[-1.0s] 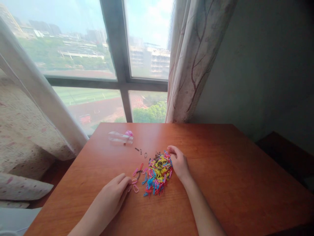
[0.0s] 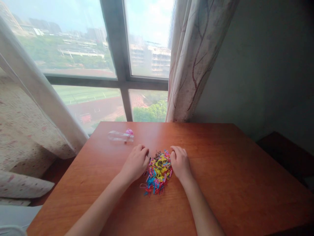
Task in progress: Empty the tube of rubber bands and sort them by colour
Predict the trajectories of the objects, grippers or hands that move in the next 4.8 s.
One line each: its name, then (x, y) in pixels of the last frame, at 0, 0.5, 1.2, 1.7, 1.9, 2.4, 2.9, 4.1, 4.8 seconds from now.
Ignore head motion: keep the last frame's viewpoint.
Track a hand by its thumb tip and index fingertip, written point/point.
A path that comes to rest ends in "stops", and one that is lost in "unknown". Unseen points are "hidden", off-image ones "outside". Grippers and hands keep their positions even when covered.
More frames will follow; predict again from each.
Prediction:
pile of colourful rubber bands: (158, 173) (158, 173) (158, 173) (157, 172) (156, 173) (152, 177) (155, 174) (151, 174) (154, 176)
left hand: (147, 155)/(151, 156) (135, 153)/(141, 149) (142, 153)/(145, 155) (146, 155)/(150, 156) (149, 161)/(158, 156) (130, 168)/(136, 160) (147, 175)/(152, 163) (137, 168)/(144, 160) (153, 161)/(154, 150)
right hand: (173, 153)/(168, 149) (169, 152)/(165, 150) (168, 153)/(165, 151) (170, 154)/(164, 150) (167, 156)/(160, 151) (152, 158)/(145, 155) (166, 153)/(159, 150) (159, 158)/(153, 157) (167, 158)/(159, 154)

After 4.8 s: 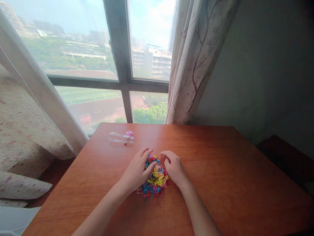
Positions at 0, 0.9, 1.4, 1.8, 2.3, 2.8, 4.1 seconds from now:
left hand: (153, 163)/(154, 152) (135, 162)/(139, 159) (138, 171)/(143, 173) (125, 181)/(129, 175) (136, 187)/(141, 183) (132, 191)/(135, 188) (148, 204)/(142, 195)
right hand: (167, 160)/(159, 156) (170, 160)/(162, 155) (163, 163)/(154, 161) (174, 170)/(168, 167) (165, 179)/(158, 177) (172, 193)/(170, 191) (163, 188)/(161, 182)

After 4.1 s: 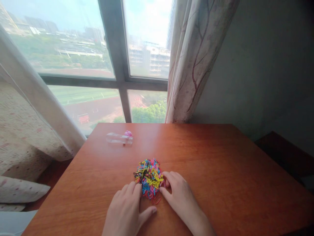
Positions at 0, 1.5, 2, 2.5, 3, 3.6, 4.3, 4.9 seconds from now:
clear plastic tube: (119, 139) (119, 139) (121, 140) (126, 147) (140, 149) (145, 149) (147, 147) (146, 151)
pink tube cap: (128, 134) (128, 134) (128, 134) (129, 135) (160, 142) (160, 141) (156, 140) (155, 140)
left hand: (149, 206)/(142, 197) (121, 155)/(121, 147) (121, 145)/(122, 136) (123, 150)/(126, 142) (137, 152)/(138, 146) (143, 153)/(144, 146) (145, 151)/(146, 143) (134, 148)/(134, 142)
right hand: (164, 189)/(161, 183) (162, 162)/(154, 159) (148, 145)/(144, 141) (124, 136)/(125, 131) (159, 142)/(158, 139) (159, 141)/(159, 138) (161, 139)/(160, 135) (169, 141)/(167, 139)

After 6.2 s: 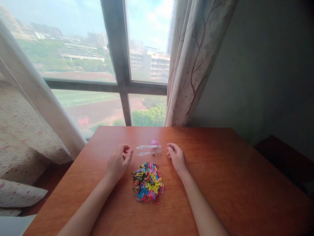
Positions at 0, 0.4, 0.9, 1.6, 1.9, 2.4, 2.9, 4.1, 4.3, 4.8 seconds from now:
left hand: (132, 150)/(130, 150) (132, 159)/(132, 162) (145, 200)/(148, 193) (146, 183)/(149, 183) (139, 179)/(142, 174) (142, 184)/(144, 177) (146, 192)/(150, 190) (140, 208)/(142, 215) (139, 201)/(142, 206) (139, 197)/(144, 195)
right hand: (169, 148)/(167, 147) (168, 163)/(166, 163) (165, 196)/(162, 189) (158, 177)/(156, 177) (154, 182)/(147, 181) (167, 176)/(162, 175) (165, 183)/(162, 180) (164, 205)/(161, 207) (164, 204)/(161, 206) (166, 203)/(164, 206)

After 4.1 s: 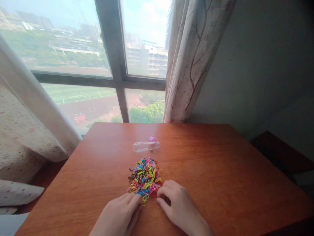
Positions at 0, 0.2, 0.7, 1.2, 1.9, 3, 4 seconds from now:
red rubber band: (155, 195) (155, 195) (157, 197) (172, 161) stops
left hand: (138, 204)/(140, 211) (137, 197)/(140, 202) (137, 193)/(142, 191) (136, 190)/(141, 189) (137, 190)/(143, 186) (139, 195)/(145, 194) (138, 195)/(144, 194)
right hand: (161, 200)/(159, 202) (162, 199)/(159, 201) (164, 198)/(162, 202) (175, 161)/(174, 164) (175, 162)/(173, 164) (161, 191)/(156, 193) (175, 163)/(173, 164)

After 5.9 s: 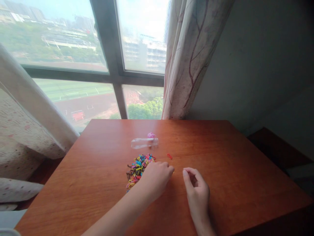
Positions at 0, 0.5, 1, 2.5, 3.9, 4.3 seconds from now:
pink rubber band: hidden hidden hidden (169, 174) (171, 158) hidden
left hand: (166, 174)/(168, 177) (167, 172)/(169, 175) (166, 172)/(166, 175) (133, 198)/(140, 199) stops
right hand: (184, 172)/(182, 172) (181, 173)/(179, 173) (177, 174)/(174, 175) (174, 174)/(173, 180) (172, 159)/(171, 160) (172, 157)/(170, 160)

